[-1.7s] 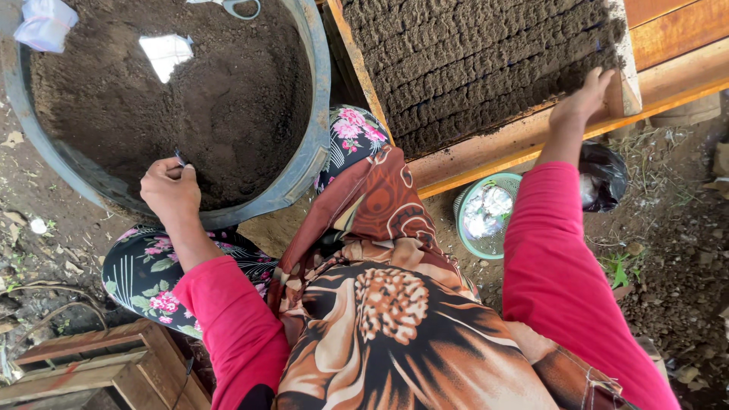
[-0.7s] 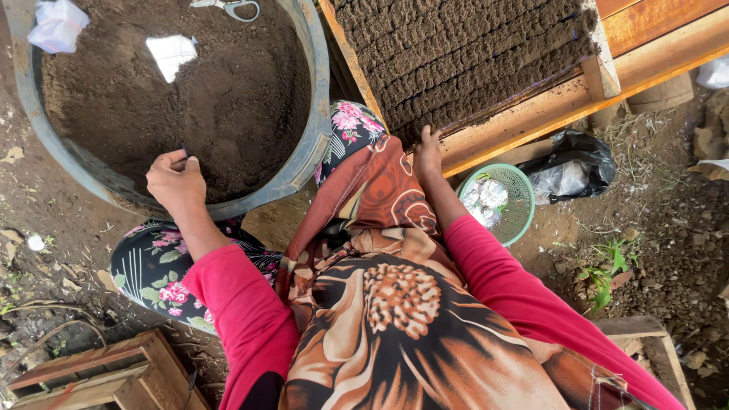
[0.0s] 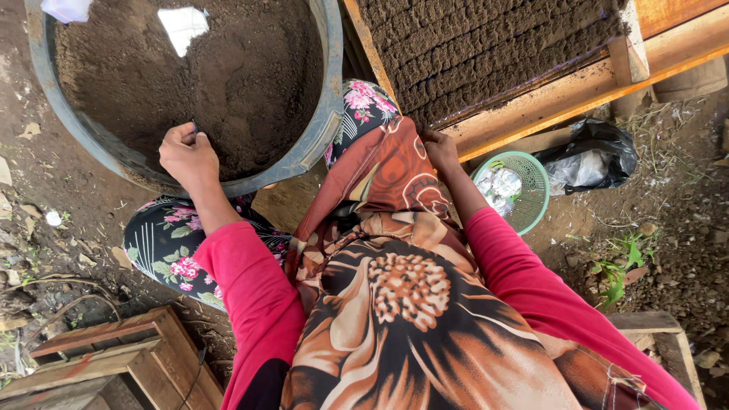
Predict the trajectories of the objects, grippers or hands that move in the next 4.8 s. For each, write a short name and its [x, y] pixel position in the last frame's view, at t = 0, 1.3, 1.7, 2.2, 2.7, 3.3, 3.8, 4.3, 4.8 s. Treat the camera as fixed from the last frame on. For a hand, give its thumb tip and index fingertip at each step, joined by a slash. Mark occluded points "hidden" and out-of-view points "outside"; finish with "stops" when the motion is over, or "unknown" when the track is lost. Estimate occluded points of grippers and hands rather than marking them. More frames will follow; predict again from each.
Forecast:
right hand: [421, 147]/[416, 131] [436, 140]/[439, 123] [447, 135]/[454, 116] [461, 129]/[475, 109] [473, 121]/[493, 102] [487, 113]/[509, 94] [502, 105]/[526, 86] [524, 105]/[550, 78] [538, 100]/[561, 73]

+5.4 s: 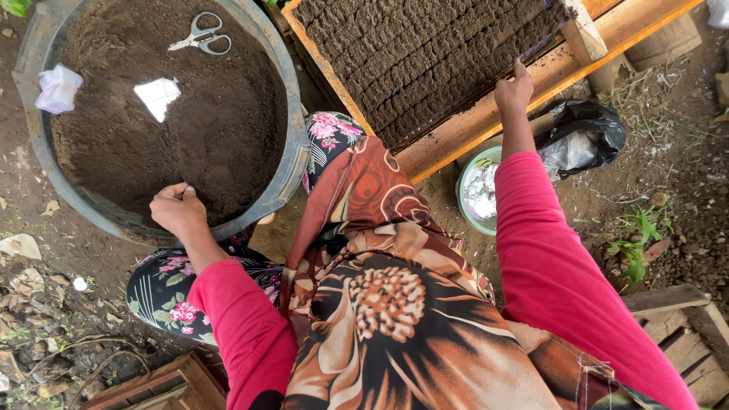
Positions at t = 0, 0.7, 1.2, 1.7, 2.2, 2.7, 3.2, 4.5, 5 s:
bunch of flat purple plastic seedling bags: [183, 191] [194, 179] [185, 188] stops
small purple plastic seedling bag: hidden hidden [190, 188] [183, 197] [184, 199] [215, 180] [215, 186] [201, 183] [395, 147]
left hand: [190, 189]/[186, 186] [172, 196]/[170, 200] [177, 199]/[180, 202] [187, 202]/[178, 194] [196, 205]/[178, 206] [226, 188]/[215, 191] [218, 193]/[214, 197] [223, 195]/[193, 159] [158, 191]/[131, 180]
right hand: [507, 90]/[520, 61] [247, 128]/[240, 124] [203, 168]/[200, 166] [230, 155]/[250, 135] [184, 141]/[182, 153] [147, 152]/[159, 145] [230, 186]/[220, 187] [212, 201]/[178, 164] [387, 154]/[392, 145]

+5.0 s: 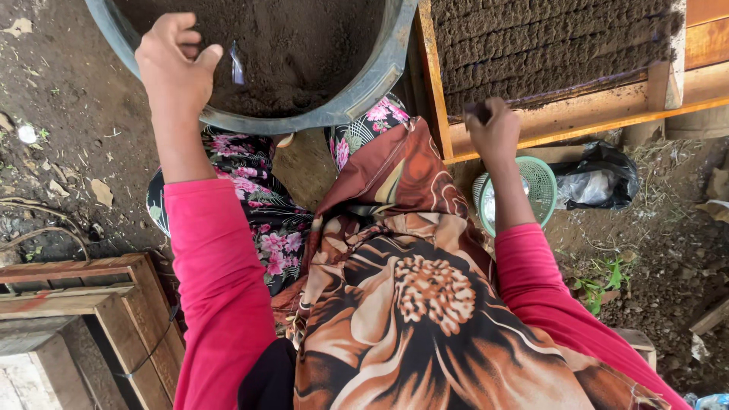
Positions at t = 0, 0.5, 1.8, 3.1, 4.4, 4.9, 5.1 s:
bunch of flat purple plastic seedling bags: [236, 64] [235, 64] [215, 53] hidden hidden [189, 78] [200, 69]
small purple plastic seedling bag: [478, 113] [456, 125] hidden hidden hidden hidden hidden
small purple plastic seedling bag: hidden hidden hidden hidden [255, 54] [280, 51] [375, 43]
left hand: [223, 49]/[197, 21] [223, 65]/[224, 53] [223, 51]/[218, 61] [257, 62]/[240, 62] [250, 73]/[243, 31] [297, 80]/outside [277, 52]/[265, 48]
right hand: [466, 117]/[476, 110] [456, 137]/[456, 118] [226, 62]/[227, 53] outside [270, 45]/[264, 55] [286, 69]/[283, 54] [377, 58]/[387, 50]

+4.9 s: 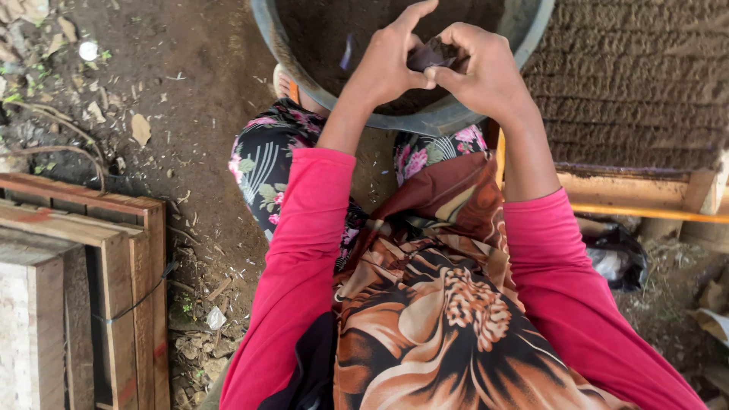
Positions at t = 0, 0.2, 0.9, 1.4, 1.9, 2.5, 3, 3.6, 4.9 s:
bunch of flat purple plastic seedling bags: [346, 54] [347, 48] [350, 36] [351, 37] [352, 37] [370, 39] [370, 34] hidden hidden
small purple plastic seedling bag: [433, 57] [516, 77] [516, 189] hidden hidden hidden hidden hidden hidden
small purple plastic seedling bag: hidden hidden hidden hidden hidden hidden hidden [376, 36] [393, 58]
small purple plastic seedling bag: hidden hidden hidden hidden hidden hidden [435, 8] [453, 33] [453, 33]
left hand: [428, 87]/[438, 9] [408, 56]/[400, 49] [350, 45]/[350, 33] [337, 43]/[330, 40] [347, 52]/[336, 37] [375, 26]/[365, 38] [368, 38]/[358, 28] [370, 45]/[369, 37] [372, 57]/[375, 47]
right hand: [437, 74]/[442, 61] [511, 91]/[525, 87] [508, 195]/[518, 195] [522, 184]/[518, 177] [447, 47]/[443, 48] [373, 45]/[375, 35] [432, 30]/[446, 28] [422, 7]/[401, 15] [404, 61]/[395, 64]

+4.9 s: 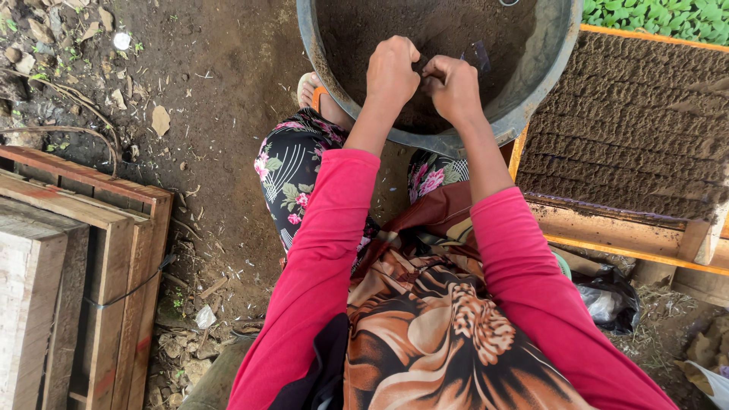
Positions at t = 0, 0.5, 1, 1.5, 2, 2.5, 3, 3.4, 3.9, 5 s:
small purple plastic seedling bag: [424, 77] [448, 78] [546, 110] [536, 201] [529, 200] hidden hidden hidden hidden hidden
small purple plastic seedling bag: [481, 56] [481, 56] [481, 56] [481, 56] [481, 56] [490, 52] [479, 33] [455, 38] [448, 23] [431, 46]
left hand: [403, 74]/[408, 65] [448, 105]/[430, 84] [472, 102]/[485, 50] [460, 82]/[471, 52] [444, 69]/[452, 48] [418, 37]/[422, 14] [445, 47]/[451, 19] [441, 30]/[442, 34] [447, 15]/[437, 37] [420, 56]/[418, 49]
right hand: [434, 82]/[426, 83] [467, 89]/[467, 65] [538, 122]/[547, 112] [534, 206]/[538, 205] [535, 209]/[531, 202] [504, 56]/[504, 50] [493, 42]/[496, 40] [474, 20]/[473, 17] [461, 24]/[461, 29] outside

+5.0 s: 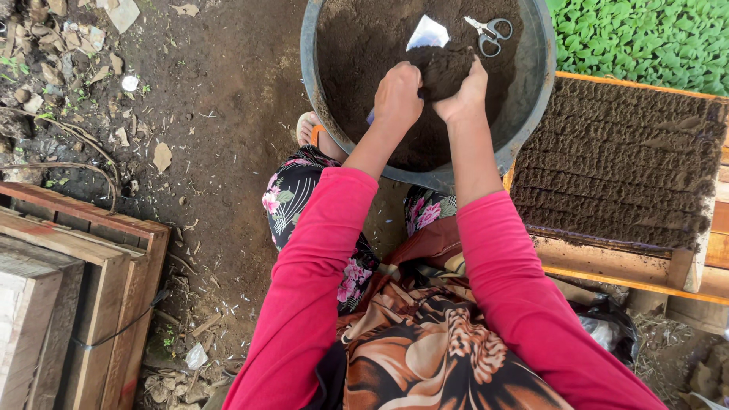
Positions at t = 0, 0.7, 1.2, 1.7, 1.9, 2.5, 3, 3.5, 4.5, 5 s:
bunch of flat purple plastic seedling bags: [371, 116] [371, 116] [371, 116] [371, 116] [371, 116] [384, 96] [383, 97] [402, 92] [415, 88] hidden
small purple plastic seedling bag: [423, 91] [425, 92] [426, 93] [470, 105] [504, 126] [542, 231] hidden hidden hidden hidden
left hand: [413, 99]/[411, 94] [416, 104]/[414, 95] [409, 97]/[417, 85] [466, 130]/[475, 86] [455, 126]/[466, 88] [385, 103]/[381, 98] [386, 108]/[363, 81] [403, 92]/[395, 94] [405, 90]/[404, 93] [405, 103]/[409, 95]
right hand: [466, 50]/[443, 41] [448, 65]/[443, 65] [436, 105]/[432, 102] [470, 124]/[476, 91] [499, 132]/[504, 122] [539, 236]/[545, 234] [532, 216]/[535, 221] [474, 112]/[472, 106] [435, 88]/[441, 96] [459, 61]/[441, 57]

